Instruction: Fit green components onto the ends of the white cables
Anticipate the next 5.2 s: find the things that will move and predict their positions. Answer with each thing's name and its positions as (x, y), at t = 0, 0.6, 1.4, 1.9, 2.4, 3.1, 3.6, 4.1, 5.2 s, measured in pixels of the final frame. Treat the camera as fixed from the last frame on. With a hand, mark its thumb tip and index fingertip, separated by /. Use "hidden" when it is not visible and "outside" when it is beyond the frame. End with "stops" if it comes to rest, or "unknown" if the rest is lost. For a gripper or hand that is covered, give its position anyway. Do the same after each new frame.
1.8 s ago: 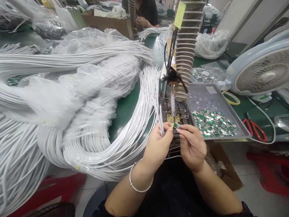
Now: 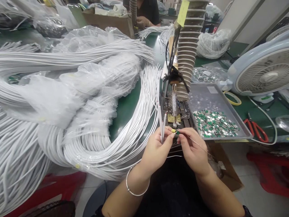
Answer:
bunch of white cables: (162, 134) (165, 133) (164, 126) (164, 125) (164, 125) (164, 134) (163, 135) (157, 134) (159, 135)
thin solder wire: (195, 142) (193, 145) (195, 140) (194, 138) (194, 139) (195, 144) (198, 144) (206, 153) (215, 139)
green connector board: (177, 134) (176, 131) (175, 123) (174, 121) (174, 122) (177, 135) (178, 138) hidden hidden
left hand: (174, 134)/(173, 138) (176, 136)/(175, 140) (174, 129)/(172, 132) (173, 128)/(172, 130) (173, 128)/(172, 130) (173, 135)/(176, 139) (174, 137)/(175, 142) (165, 133)/(168, 141) (171, 135)/(169, 134)
right hand: (182, 136)/(178, 133) (184, 137)/(177, 129) (184, 134)/(179, 130) (184, 132)/(178, 129) (183, 133)/(178, 129) (183, 136)/(178, 132) (182, 139)/(179, 140) (194, 147)/(190, 144) (203, 129)/(199, 129)

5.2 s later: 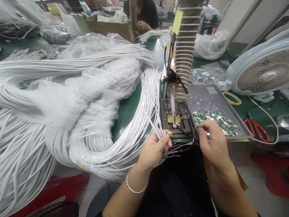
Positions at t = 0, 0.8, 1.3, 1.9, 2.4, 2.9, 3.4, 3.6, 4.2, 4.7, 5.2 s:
bunch of white cables: (159, 136) (162, 135) (163, 137) (162, 135) (162, 132) (162, 130) (162, 128) (162, 128) (162, 130) (161, 136) (163, 136)
thin solder wire: (214, 139) (196, 143) (195, 142) (197, 145) (194, 144) (194, 142) (194, 141) (194, 141) (195, 143) (193, 142) (192, 145)
green connector board: hidden (177, 134) (176, 133) (176, 131) (177, 127) (177, 125) (177, 124) (177, 124) (176, 126) (176, 135) (174, 133)
left hand: (171, 135)/(169, 134) (171, 134)/(170, 137) (174, 135)/(175, 136) (173, 132)/(173, 133) (175, 129)/(174, 131) (174, 127)/(174, 127) (174, 126)/(173, 126) (174, 126)/(174, 126) (173, 128)/(173, 128) (175, 135)/(172, 138) (174, 137)/(172, 140)
right hand: (202, 129)/(198, 128) (182, 135)/(178, 135) (181, 135)/(178, 135) (189, 139)/(189, 126) (184, 137)/(179, 134) (183, 134)/(178, 130) (184, 133)/(178, 129) (183, 134)/(178, 129) (184, 136)/(179, 131) (181, 136)/(177, 134) (182, 138)/(177, 131)

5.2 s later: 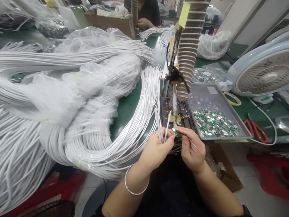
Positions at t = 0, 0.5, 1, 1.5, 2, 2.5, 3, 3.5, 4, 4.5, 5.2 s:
bunch of white cables: (163, 136) (163, 132) (163, 128) (163, 125) (163, 125) (162, 128) (161, 136) (177, 152) (172, 147) (165, 140) (163, 139)
thin solder wire: (193, 145) (195, 140) (195, 139) (194, 136) (194, 135) (194, 139) (198, 144) (202, 149) (203, 152) (220, 138) (218, 131)
green connector board: (175, 132) (175, 128) (175, 124) (174, 121) (174, 120) (174, 125) (174, 133) hidden hidden hidden hidden
left hand: (175, 136)/(173, 139) (174, 133)/(173, 136) (175, 129)/(173, 131) (174, 127)/(172, 129) (174, 126)/(172, 128) (174, 130)/(171, 132) (170, 133)/(174, 140) (178, 153)/(187, 153) (180, 145)/(184, 147) (177, 137)/(177, 143) (176, 135)/(174, 139)
right hand: (183, 137)/(178, 131) (185, 136)/(180, 134) (184, 133)/(179, 131) (183, 130)/(179, 128) (184, 129)/(178, 128) (183, 134)/(178, 131) (188, 139)/(182, 136) (185, 143)/(183, 142) (184, 143)/(182, 144) (204, 123)/(199, 122) (205, 120)/(199, 116)

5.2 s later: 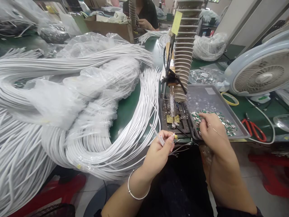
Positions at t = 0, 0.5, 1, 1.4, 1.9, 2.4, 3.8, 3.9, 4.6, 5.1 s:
bunch of white cables: (161, 140) (161, 139) (161, 139) (161, 140) (159, 137) (160, 134) (160, 129) (160, 129) (160, 134) (161, 132)
thin solder wire: (216, 131) (199, 142) (196, 143) (196, 145) (197, 148) (192, 144) (191, 142) (191, 142) (192, 144) (193, 139)
green connector board: hidden (182, 132) (178, 133) (177, 133) (175, 132) (176, 128) (176, 124) (176, 124) (176, 134) (174, 128)
left hand: (174, 135)/(172, 140) (174, 136)/(172, 141) (176, 135)/(172, 141) (176, 136)/(173, 141) (172, 134)/(171, 139) (172, 132)/(171, 137) (172, 127)/(171, 132) (172, 128)/(171, 133) (175, 133)/(175, 137) (175, 133)/(172, 136)
right hand: (203, 121)/(197, 116) (186, 136)/(184, 136) (182, 138)/(180, 135) (181, 138)/(179, 135) (190, 143)/(189, 130) (184, 139)/(179, 135) (182, 134)/(176, 129) (182, 135)/(176, 130) (181, 135)/(177, 133) (186, 135)/(182, 126)

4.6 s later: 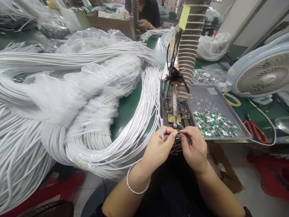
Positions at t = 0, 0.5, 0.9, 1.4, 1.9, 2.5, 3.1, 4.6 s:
bunch of white cables: (162, 133) (163, 131) (163, 128) (162, 125) (162, 124) (161, 124) (161, 139) (164, 136)
thin solder wire: (195, 144) (195, 138) (196, 141) (196, 140) (196, 139) (195, 140) (198, 149) (218, 131)
green connector board: (178, 133) (176, 128) (176, 125) (175, 121) (175, 121) (175, 121) (172, 133) hidden
left hand: (177, 133)/(177, 136) (177, 132)/(174, 136) (176, 130)/(173, 133) (175, 127)/(173, 130) (175, 126)/(173, 129) (174, 126)/(173, 129) (170, 135)/(174, 142) (174, 136)/(170, 137)
right hand: (183, 134)/(179, 133) (188, 135)/(185, 126) (185, 135)/(181, 132) (184, 133)/(179, 130) (184, 131)/(179, 129) (184, 132)/(179, 129) (187, 142)/(181, 138) (203, 122)/(200, 123)

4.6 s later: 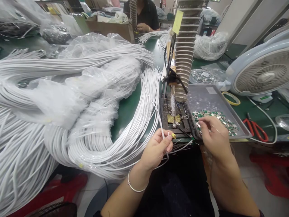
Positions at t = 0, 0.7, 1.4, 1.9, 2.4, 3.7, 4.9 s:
bunch of white cables: (163, 136) (163, 133) (163, 136) (163, 134) (162, 132) (162, 128) (164, 132)
thin solder wire: (217, 130) (197, 140) (196, 140) (195, 142) stops
green connector board: hidden (178, 132) (177, 133) (176, 131) (176, 129) (177, 123) (178, 131)
left hand: (173, 136)/(169, 138) (176, 133)/(173, 138) (176, 134)/(174, 139) (175, 133)/(172, 136) (174, 131)/(172, 135) (174, 126)/(172, 131) (175, 133)/(174, 137)
right hand: (202, 122)/(199, 122) (183, 135)/(180, 134) (181, 135)/(179, 135) (189, 138)/(183, 128) (184, 139)/(179, 135) (183, 133)/(177, 129) (184, 135)/(178, 132)

